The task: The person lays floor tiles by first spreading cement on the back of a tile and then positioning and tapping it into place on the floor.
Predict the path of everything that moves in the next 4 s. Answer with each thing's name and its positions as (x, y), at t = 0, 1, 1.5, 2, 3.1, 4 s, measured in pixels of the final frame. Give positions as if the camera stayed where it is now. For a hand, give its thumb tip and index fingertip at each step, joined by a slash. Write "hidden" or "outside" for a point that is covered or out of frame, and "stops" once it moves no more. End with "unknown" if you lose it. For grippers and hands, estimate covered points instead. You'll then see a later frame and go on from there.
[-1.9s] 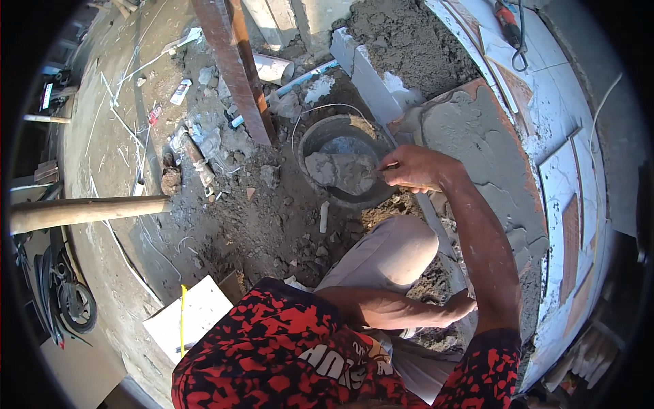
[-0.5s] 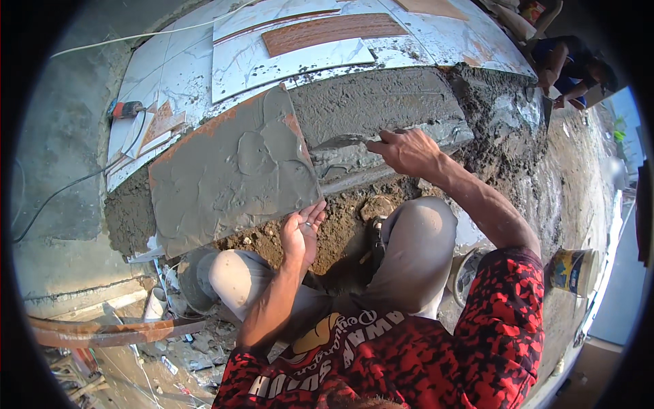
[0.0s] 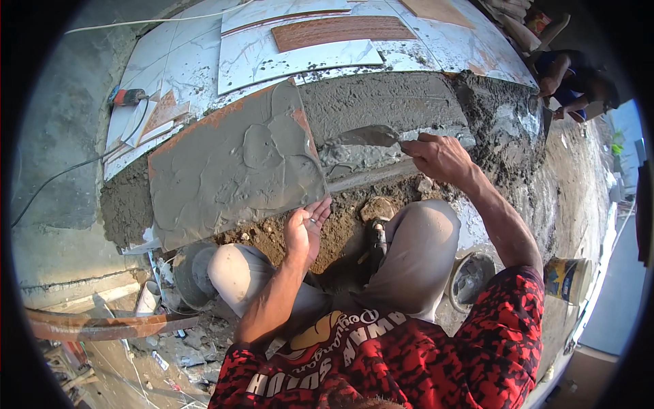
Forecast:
steel trowel with wooden handle: (380, 137) (305, 118) (195, 287) (206, 277) (365, 110) (412, 167)
large white marble-pattern tile with mortared back: (237, 166) (223, 176) (219, 176) (223, 169) (231, 168) (237, 163)
left hand: (307, 212)/(316, 202) (316, 206)/(320, 202) (323, 187)/(328, 186) (323, 183)/(329, 181) (322, 198)/(326, 198) (313, 200)/(323, 194)
right hand: (420, 154)/(406, 145) (379, 134)/(358, 110) (203, 268)/(203, 267) (213, 266)/(213, 261) (420, 128)/(408, 110) (442, 176)/(436, 173)

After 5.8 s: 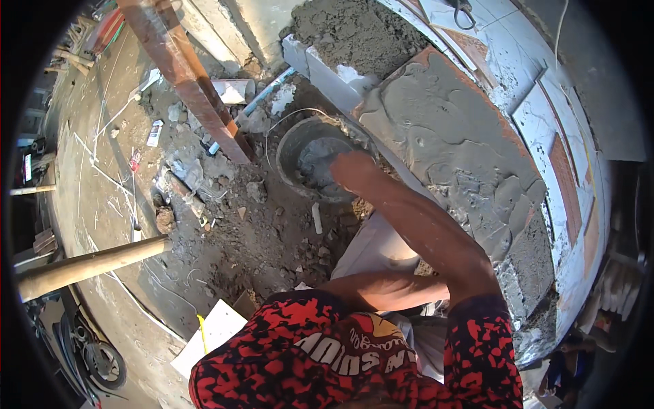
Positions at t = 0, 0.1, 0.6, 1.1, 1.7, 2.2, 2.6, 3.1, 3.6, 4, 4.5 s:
steel trowel with wooden handle: (325, 170) (324, 173) (338, 163) (544, 274) (521, 328) (512, 319) (514, 335) (501, 311) (512, 328) (519, 333) (483, 328)
large white marble-pattern tile with mortared back: (455, 148) (452, 148) (455, 129) (469, 162) (478, 173) stops
left hand: (482, 257)/(484, 258) (483, 258)/(485, 260) (485, 261)/(487, 265) (473, 259)/(478, 258) (467, 250)/(473, 250) (466, 248)/(471, 247) (466, 249)/(469, 244) (465, 247)/(469, 244) (466, 249)/(469, 249) (465, 248)/(471, 246) (462, 245)/(467, 245)
right hand: (347, 182)/(349, 181) (348, 182)/(351, 177) (382, 175)/(373, 166) (547, 324)/(550, 305) (506, 354)/(513, 347) (502, 344)/(503, 339) (509, 346)/(501, 349) (504, 339)/(502, 333) (505, 349)/(501, 350) (501, 346)/(504, 349) (463, 332)/(461, 333)

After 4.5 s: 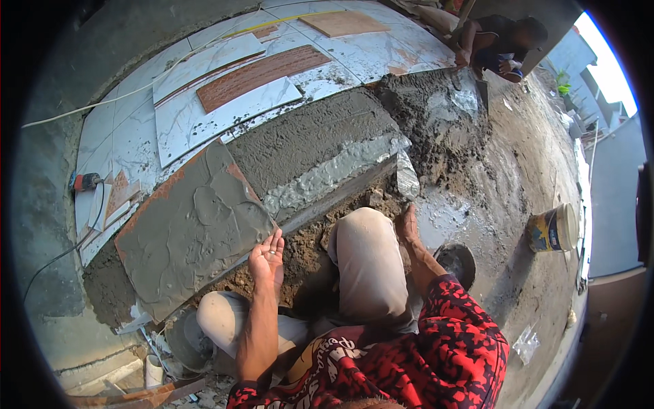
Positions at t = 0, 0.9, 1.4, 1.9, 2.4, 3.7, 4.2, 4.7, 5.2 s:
steel trowel with wooden handle: (407, 181) (406, 176) (400, 148) (382, 176) (394, 165) (184, 353) stops
large white marble-pattern tile with mortared back: (194, 225) (195, 223) (193, 224) (190, 231) (187, 240) (180, 242) (171, 248) (144, 250) (129, 233)
left hand: (263, 245)/(271, 233) (269, 243)/(277, 231) (267, 244)/(275, 231) (269, 241)/(277, 230) (276, 233)/(278, 228) (272, 239)/(275, 236) (256, 248)/(257, 239) (200, 236)/(204, 221) (122, 284)/(115, 286)
right hand: (400, 211)/(403, 212) (395, 211)/(405, 196) (409, 170)/(398, 171) (401, 209)/(393, 214) (410, 199)/(404, 195) (250, 164)/(249, 170) (246, 171)/(236, 163) (206, 170)/(200, 160) (167, 147)/(159, 145)

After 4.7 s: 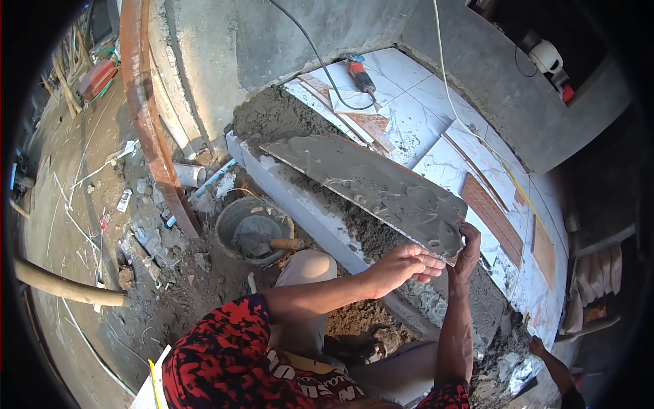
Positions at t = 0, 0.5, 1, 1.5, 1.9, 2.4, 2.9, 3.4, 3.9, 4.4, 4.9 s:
large white marble-pattern tile with mortared back: (373, 189) (374, 164) (429, 146) (477, 264) (455, 301) (456, 301) (455, 300) (458, 301) stops
left hand: (425, 261)/(434, 259) (297, 145)/(290, 135) (305, 106)/(307, 108) (422, 180)/(413, 183) (421, 246)/(419, 242) (424, 249)/(422, 244) (424, 248)/(423, 243) (430, 251)/(429, 245) (430, 257)/(428, 245) (441, 269)/(445, 255) (439, 280)/(446, 264)
right hand: (452, 236)/(462, 231) (471, 203)/(475, 198) (525, 199)/(529, 198) (541, 298)/(535, 301) (501, 323)/(498, 328) (499, 320)/(497, 324) (498, 317)/(496, 321) (500, 319)/(498, 323) (501, 320)/(500, 323) (501, 321)/(501, 324) (493, 330)/(492, 332)

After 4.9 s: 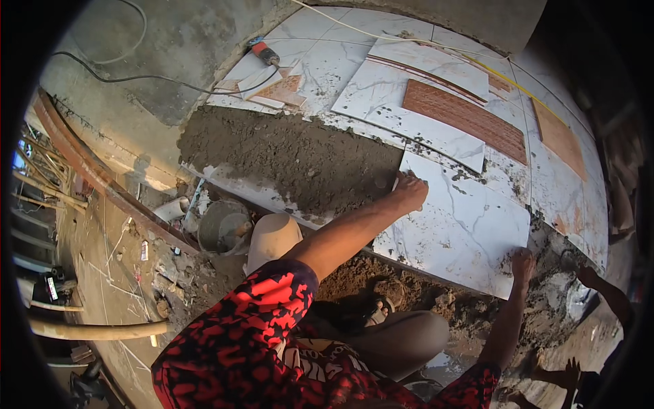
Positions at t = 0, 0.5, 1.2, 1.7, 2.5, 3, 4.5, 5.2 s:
large white marble-pattern tile with mortared back: (460, 225) (470, 228) (480, 242) stops
hatchet with wooden handle: (164, 286) (164, 286) (164, 286) (164, 286) (164, 286) hidden (455, 262) (571, 276)
left hand: (416, 209)/(419, 188) (420, 202)/(423, 183) (407, 188)/(407, 162) (182, 313)/(180, 312) (184, 295)/(180, 297) (181, 283)/(180, 286) (330, 291)/(367, 327) (440, 256)/(461, 225)
right hand: (519, 249)/(520, 250) (523, 260)/(521, 265) (357, 376)/(357, 371) (493, 301)/(496, 289) (341, 250)/(341, 243) (355, 248)/(355, 242) (442, 363)/(459, 264) (572, 259)/(573, 259)

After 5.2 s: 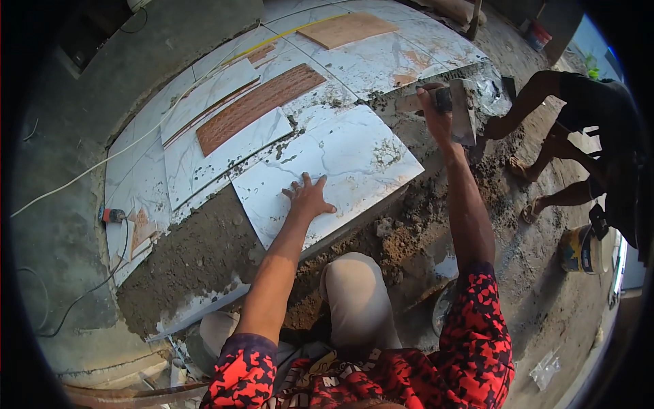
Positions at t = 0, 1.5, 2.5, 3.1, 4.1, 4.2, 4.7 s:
hatchet with wooden handle: (441, 102) (435, 105) (421, 112) (428, 94) (409, 100) (417, 101) (406, 115)
left hand: (333, 213)/(323, 177) (371, 194)/(365, 163) (373, 193)/(368, 160) (373, 186)/(367, 149) (374, 186)/(368, 147) (373, 186)/(365, 148) (376, 183)/(359, 148)
right hand: (420, 93)/(424, 91) (404, 110)/(405, 107) (407, 107)/(408, 105) (403, 93)/(404, 92) (390, 100)/(392, 98) (389, 99)/(391, 97) (386, 114)/(387, 112)

